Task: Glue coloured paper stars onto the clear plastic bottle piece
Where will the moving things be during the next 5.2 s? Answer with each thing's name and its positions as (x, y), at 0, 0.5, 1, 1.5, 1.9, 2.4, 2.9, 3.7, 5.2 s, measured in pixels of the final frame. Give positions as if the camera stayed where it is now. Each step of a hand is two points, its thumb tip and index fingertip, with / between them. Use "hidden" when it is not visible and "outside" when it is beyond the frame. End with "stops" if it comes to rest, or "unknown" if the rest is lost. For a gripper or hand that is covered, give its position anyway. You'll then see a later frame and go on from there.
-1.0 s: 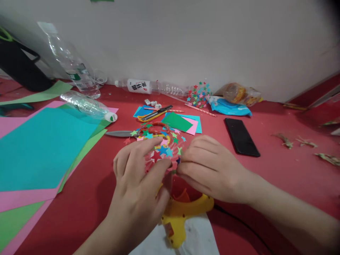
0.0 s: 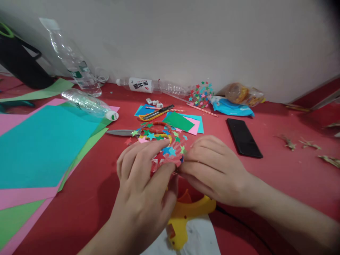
clear plastic bottle piece with coloured paper stars: (160, 147) (161, 147) (161, 147) (160, 147) (159, 147) (160, 148) (159, 147) (159, 145) (154, 144)
left hand: (169, 173)/(176, 168) (169, 174)/(177, 169) (167, 174)/(178, 170) (166, 172)/(179, 171) (167, 173)/(175, 171) (162, 165)/(171, 167) (160, 165)/(169, 168) (163, 165)/(168, 166) (111, 131)/(128, 135)
right hand: (182, 170)/(180, 170) (182, 169)/(180, 171) (183, 168)/(178, 170) (183, 168)/(179, 172) (183, 168)/(177, 169) (184, 167)/(178, 169) (185, 166)/(180, 165) (186, 164)/(181, 163) (196, 131)/(191, 124)

